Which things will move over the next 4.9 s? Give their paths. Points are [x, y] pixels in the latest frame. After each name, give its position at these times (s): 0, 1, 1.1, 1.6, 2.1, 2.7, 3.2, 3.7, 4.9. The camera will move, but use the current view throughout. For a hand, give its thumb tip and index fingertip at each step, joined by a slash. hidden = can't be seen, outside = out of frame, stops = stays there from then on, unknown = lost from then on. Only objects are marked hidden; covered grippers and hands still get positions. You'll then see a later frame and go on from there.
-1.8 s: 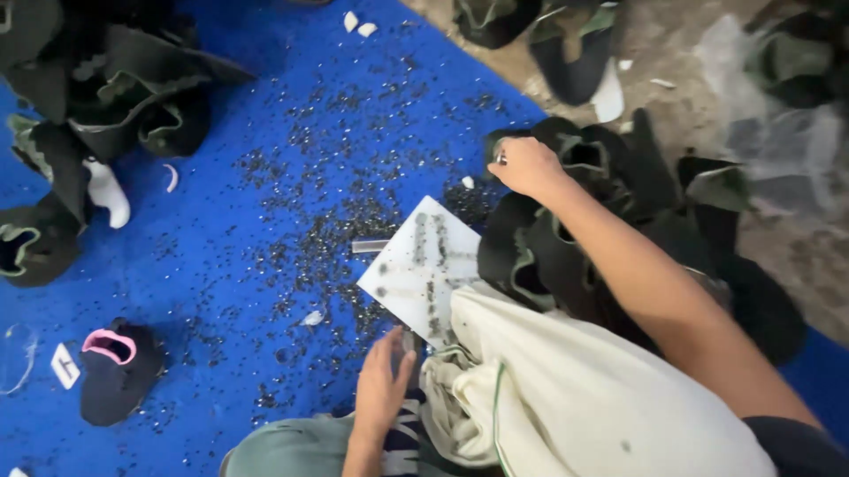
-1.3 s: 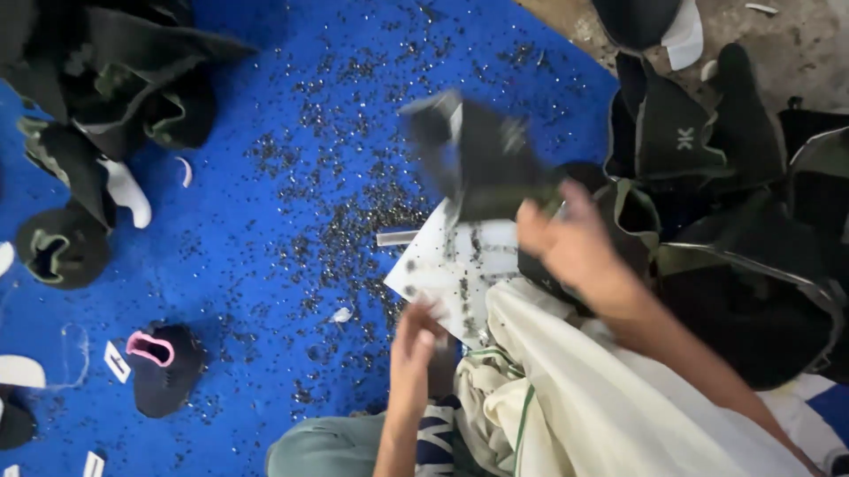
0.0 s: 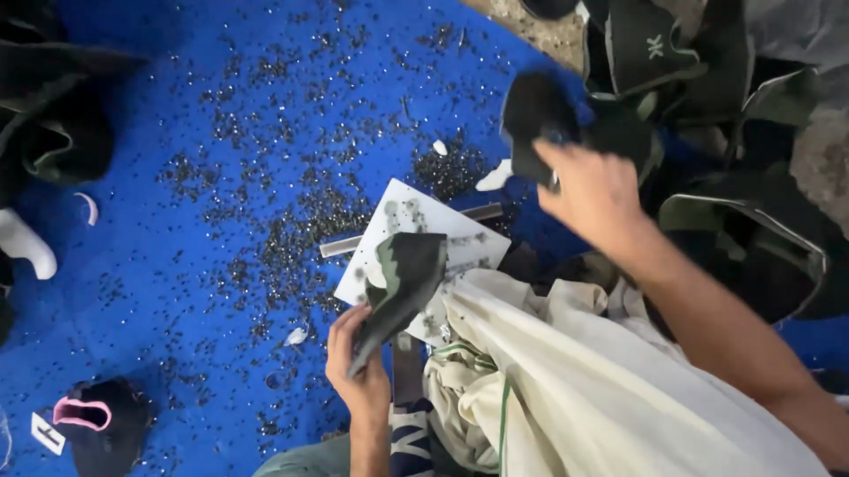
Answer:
flat metal striking bar with cloth-wrapped handle: [409, 408] [409, 408] [409, 408] [409, 408] [409, 412] outside [324, 377] [373, 322] outside
small metal hole punch: hidden hidden hidden hidden [408, 239] [412, 258] [410, 226] [413, 212] [405, 186]
black shoe upper with green trim: [401, 289] [399, 203] [413, 246] [402, 242] [404, 254] [405, 248] [404, 246] [405, 241] [407, 249]
black shoe upper with green trim: [541, 122] [527, 136] stops
left hand: [373, 342]/[369, 315] [360, 235]/[380, 212] [384, 284]/[402, 262] [435, 342]/[428, 302] [431, 456]/[386, 409] [396, 435]/[338, 414] [399, 405]/[358, 404] [409, 368]/[381, 364] [392, 387]/[357, 390]
right hand: [538, 197]/[534, 154] [434, 209]/[408, 176] [448, 251]/[429, 222] [451, 282]/[430, 258] [407, 249]/[403, 250] [407, 258]/[395, 256] [405, 224]/[402, 229] [407, 224]/[403, 226] [399, 180]/[395, 187]

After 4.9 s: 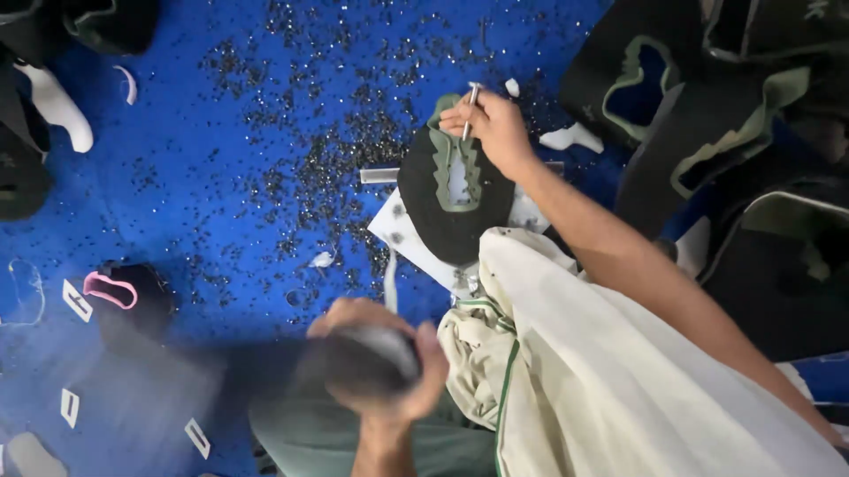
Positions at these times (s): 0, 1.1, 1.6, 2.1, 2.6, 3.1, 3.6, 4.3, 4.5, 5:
flat metal striking bar with cloth-wrapped handle: [265, 378] [412, 261] [414, 255] [411, 248] [408, 228] [412, 209] [414, 346] stops
small metal hole punch: [470, 111] [440, 181] [443, 171] [443, 153] [442, 138] [433, 134] [656, 118] [541, 165] [517, 106] [485, 133]
black shoe upper with green trim: [456, 183] [459, 177] [462, 177] [461, 184] [459, 181] [456, 184] [449, 163] hidden hidden hidden
black shoe upper with green trim: [630, 77] [630, 77] [630, 77] [630, 77] [630, 77] [630, 77] [651, 47] [426, 178] [426, 99] [440, 187]
left hand: [431, 320]/[396, 316] [441, 303]/[413, 297] [440, 299]/[413, 295] [442, 288]/[413, 284] [439, 270]/[410, 254] [430, 265]/[404, 259] [407, 210]/[368, 192] [383, 186]/[378, 173] [384, 121]/[372, 106] [417, 262]/[432, 224]
right hand: [465, 103]/[458, 110] [438, 183]/[426, 179] [439, 167]/[425, 163] [435, 152]/[423, 150] [432, 136]/[426, 132] [434, 135]/[428, 123] [640, 123]/[658, 113] [515, 173]/[504, 150] [482, 125]/[489, 107] [501, 234]/[475, 195]

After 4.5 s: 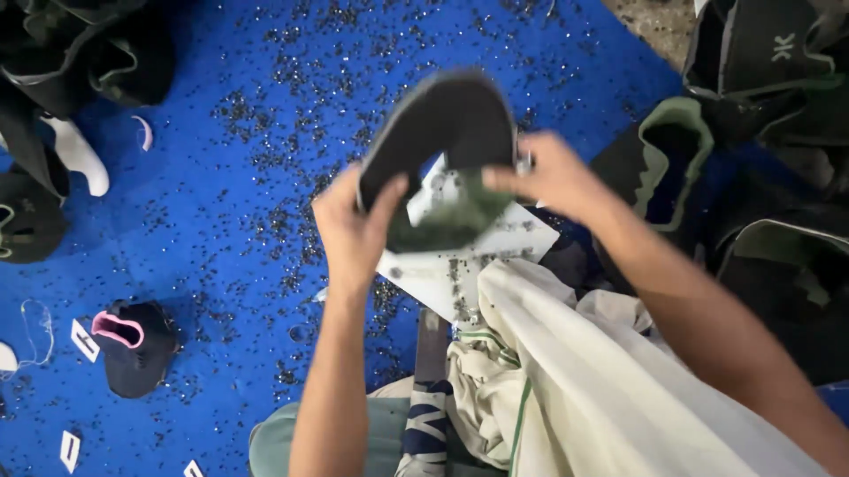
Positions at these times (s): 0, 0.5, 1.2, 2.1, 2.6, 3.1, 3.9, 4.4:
flat metal striking bar with cloth-wrapped handle: [428, 391] [428, 391] [427, 400] [346, 351] [408, 292] [418, 292] [380, 469] [354, 363]
small metal hole punch: [524, 163] [495, 187] [461, 216] [466, 201] [478, 178] [477, 174] [464, 169] [440, 211]
black shoe upper with green trim: [440, 162] [454, 237] [455, 236] [454, 226] [457, 214] [458, 224] stops
left hand: [402, 182]/[390, 169] [432, 309]/[446, 272] [445, 443]/[405, 388] [438, 380]/[400, 373] [450, 344]/[421, 332] [456, 341]/[429, 327] [444, 364]/[398, 361] [436, 398]/[392, 392]
right hand: [492, 181]/[497, 164] [513, 281]/[487, 244] [455, 226]/[452, 229] [463, 198]/[457, 203] [463, 195]/[460, 196] [462, 186]/[459, 193] [461, 176]/[451, 175] [439, 207]/[432, 209]

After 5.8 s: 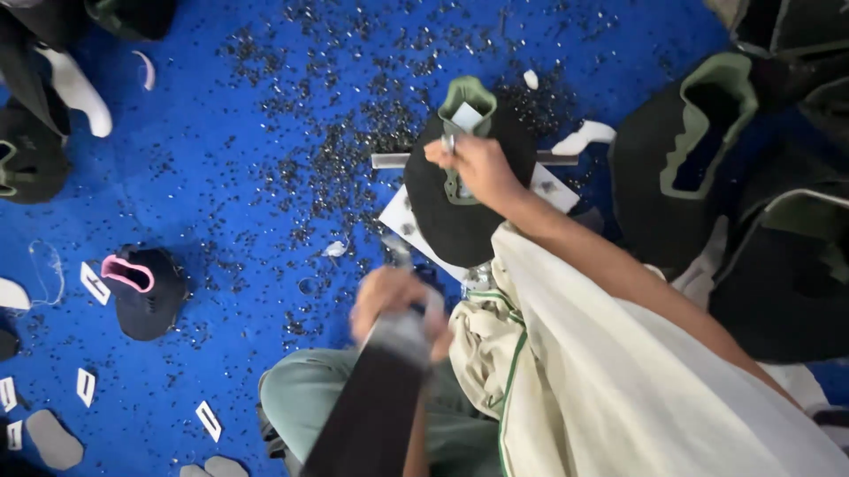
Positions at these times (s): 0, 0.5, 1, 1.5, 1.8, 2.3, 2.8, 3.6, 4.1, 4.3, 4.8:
flat metal striking bar with cloth-wrapped handle: [375, 397] [362, 413] [304, 339] [410, 316] [422, 345] [422, 345] [422, 345] [422, 345] [419, 335] [389, 301] [432, 242]
small metal hole punch: [448, 143] [453, 115] [461, 112] [501, 120] [688, 147] [717, 134] hidden hidden [474, 151] [468, 161] [492, 142]
black shoe upper with green trim: [468, 179] [464, 175] [464, 183] [464, 174] [459, 159] hidden hidden hidden hidden hidden hidden
black shoe upper with green trim: [679, 162] [679, 162] [679, 162] [679, 162] [689, 119] [663, 150] [451, 145] [461, 172] [462, 170] [459, 164] [465, 161]
left hand: [438, 317]/[397, 301] [435, 318]/[402, 314] [442, 338]/[391, 322] [432, 359]/[400, 337] [412, 233]/[372, 209] [447, 110]/outside [416, 153]/[419, 123] [464, 278]/[471, 238] [436, 381]/[400, 330] [432, 380]/[374, 317] [458, 299]/[433, 285]
right hand: [446, 154]/[437, 151] [448, 127]/[444, 131] [453, 109]/[445, 115] [516, 105]/[501, 114] [664, 147]/[675, 130] [684, 132]/[697, 127] [508, 193]/[482, 121] [516, 207]/[500, 185] [467, 165]/[463, 167] [468, 171]/[455, 166] [482, 154]/[473, 154]

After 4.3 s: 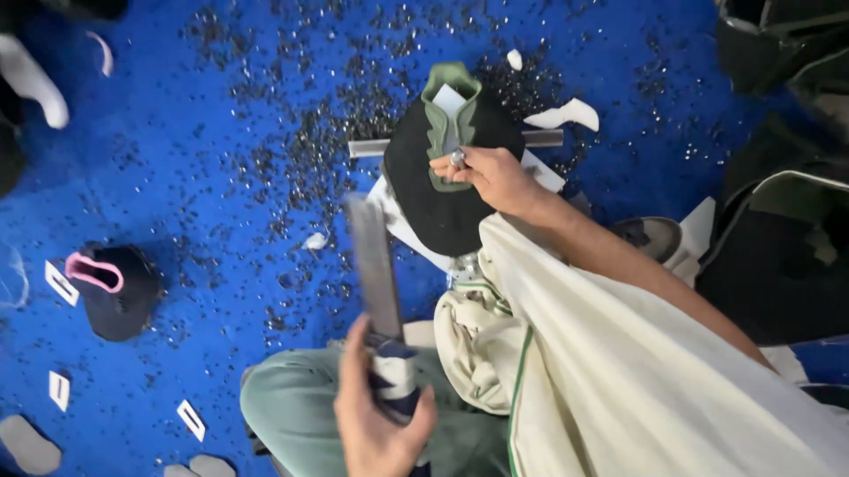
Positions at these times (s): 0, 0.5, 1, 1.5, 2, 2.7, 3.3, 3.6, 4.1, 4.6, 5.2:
flat metal striking bar with cloth-wrapped handle: [383, 318] [426, 251] [449, 230] [450, 230] [429, 231] [427, 235] [425, 244] [361, 421] [426, 226] [431, 219] [411, 305]
small metal hole punch: [458, 160] [482, 141] [474, 152] [465, 163] [462, 134] [498, 72] [456, 112] [436, 131] [441, 137] [446, 142] [502, 96]
black shoe upper with green trim: [451, 166] [457, 162] [454, 164] [462, 168] [456, 173] [459, 165] [462, 165] [459, 161] [466, 174] [467, 184] [471, 175]
left hand: [427, 393]/[365, 328] [451, 304]/[425, 291] [454, 291]/[429, 279] [456, 284]/[431, 276] [455, 274]/[421, 255] [451, 281]/[424, 267] [444, 294]/[415, 287] [437, 304]/[390, 290] [444, 278]/[412, 265] [450, 274]/[419, 264] [430, 348]/[408, 327]
right hand: [458, 171]/[444, 166] [472, 153]/[463, 153] [460, 171]/[444, 160] [467, 152]/[456, 151] [457, 132]/[453, 132] [484, 78]/[476, 82] [433, 180]/[421, 173] [433, 144]/[424, 146] [438, 149]/[427, 146] [442, 138]/[431, 135] [514, 79]/[497, 84]

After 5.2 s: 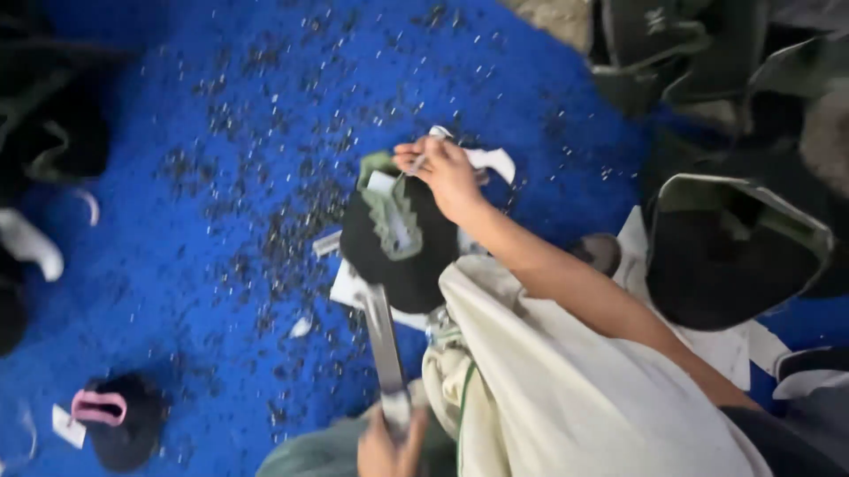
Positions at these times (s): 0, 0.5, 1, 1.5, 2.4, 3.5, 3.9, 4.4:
flat metal striking bar with cloth-wrapped handle: [387, 364] [423, 389] stops
small metal hole punch: [417, 163] [661, 22] [473, 187] hidden hidden hidden hidden hidden
black shoe upper with green trim: [398, 236] [344, 109] hidden hidden hidden hidden hidden hidden
black shoe upper with green trim: [643, 37] [638, 27] [392, 234] [404, 223] [418, 225] [421, 201] stops
left hand: [416, 402]/[392, 386] [301, 125]/[287, 126] [350, 229]/[348, 224] [387, 290]/[401, 259] [391, 237]/[353, 221] [448, 265]/[403, 235] stops
right hand: [422, 148]/[410, 155] [649, 22]/outside [442, 209]/[429, 176] [447, 223]/[414, 201] [452, 209]/[464, 187] [460, 245]/[441, 211] [477, 255]/[459, 225] [505, 156]/[506, 130]

